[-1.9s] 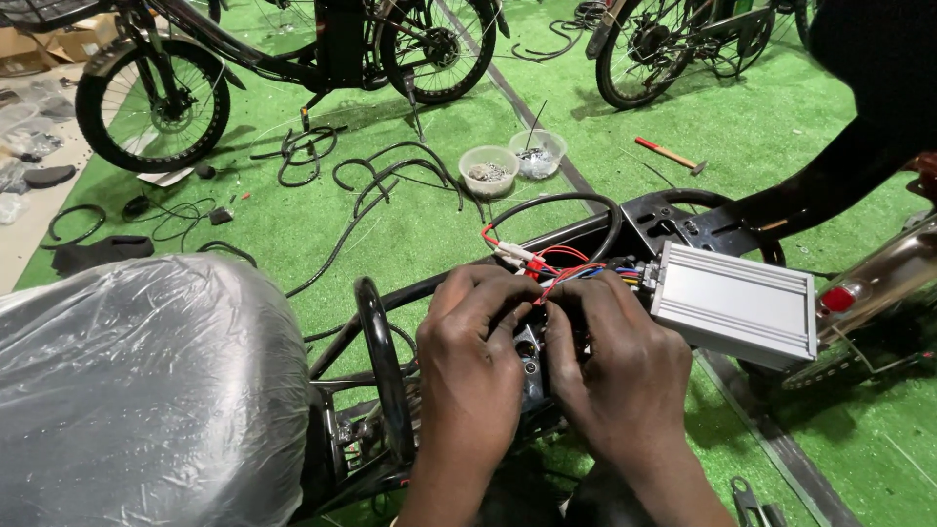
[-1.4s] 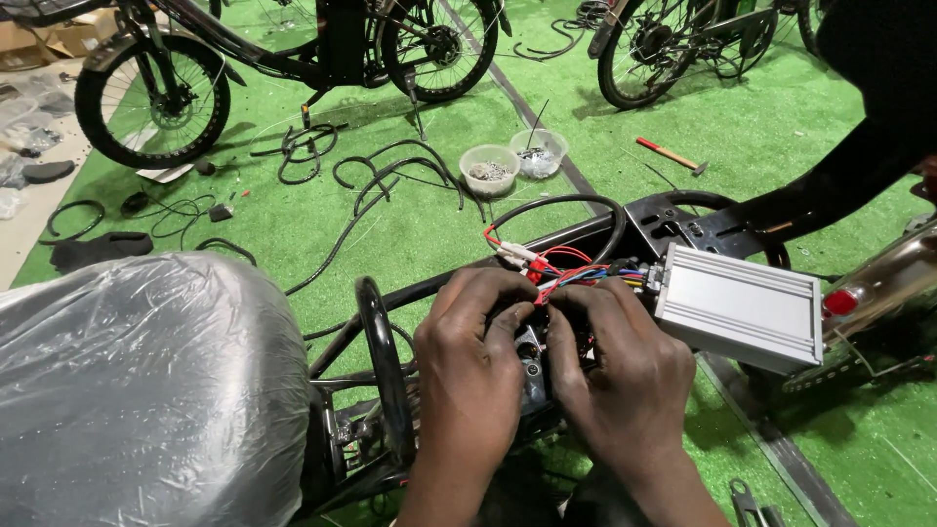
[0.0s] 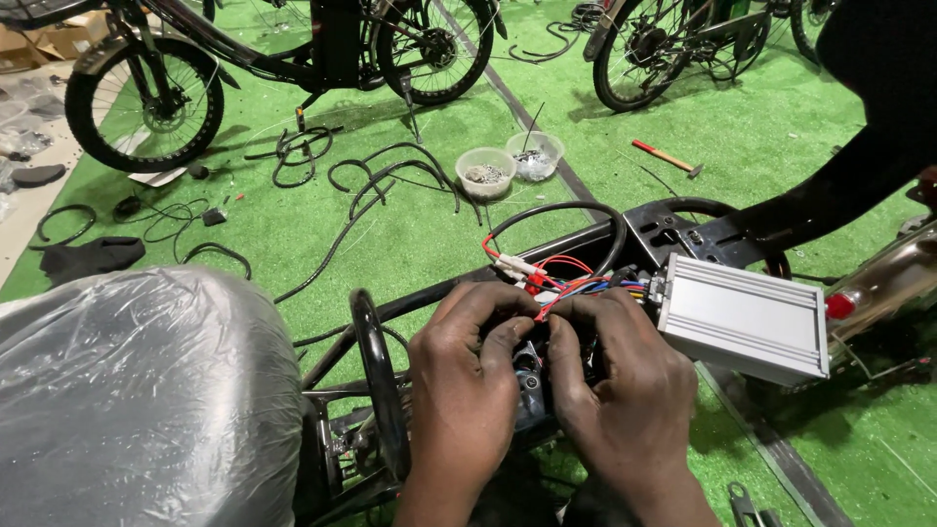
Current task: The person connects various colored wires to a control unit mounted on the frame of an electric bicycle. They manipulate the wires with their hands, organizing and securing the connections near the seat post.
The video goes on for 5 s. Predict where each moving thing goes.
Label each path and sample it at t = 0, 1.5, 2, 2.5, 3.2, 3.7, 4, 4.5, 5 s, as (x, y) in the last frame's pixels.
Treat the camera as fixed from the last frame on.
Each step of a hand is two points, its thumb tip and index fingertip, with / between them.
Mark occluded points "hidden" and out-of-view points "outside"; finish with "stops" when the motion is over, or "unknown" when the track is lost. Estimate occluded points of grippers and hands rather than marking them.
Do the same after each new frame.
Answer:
bundle of colored wires with connectors: (564, 288) (559, 281) (557, 279) (556, 276) (561, 283) (561, 288) (559, 303) (553, 335) (570, 352)
left hand: (516, 325)/(538, 310) (515, 317)/(531, 305) (511, 318)/(530, 304) (514, 318)/(530, 307) (515, 317)/(534, 306) (511, 321)/(527, 310) (514, 323)/(520, 314) (545, 395)/(551, 384) (543, 404)/(561, 387)
right hand: (562, 320)/(558, 308) (554, 339)/(548, 303) (547, 338)/(542, 302) (547, 338)/(545, 297) (553, 339)/(553, 305) (559, 327)/(562, 317) (570, 347)/(573, 353) (580, 385)/(572, 362) (576, 399)/(624, 400)

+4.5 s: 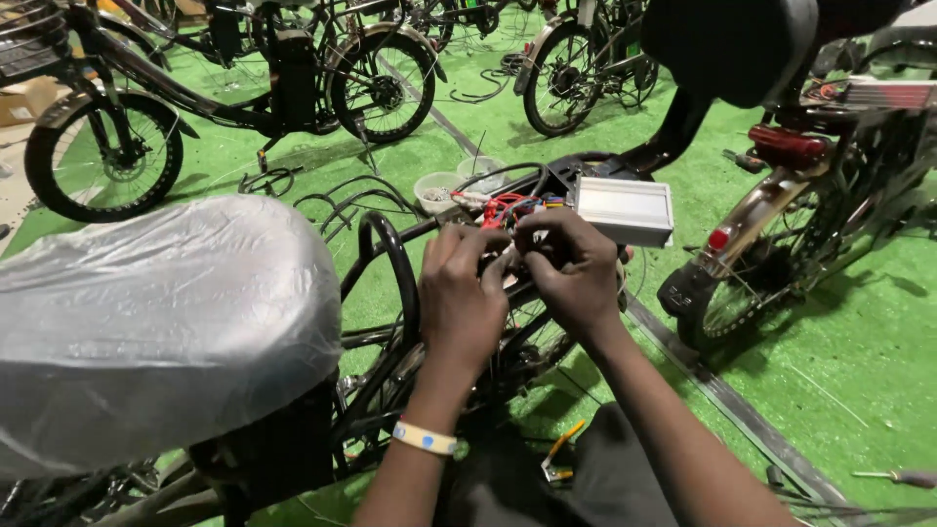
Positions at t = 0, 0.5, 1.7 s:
right hand: (526, 250)/(517, 227) (522, 246)/(549, 234) (531, 237)/(532, 239)

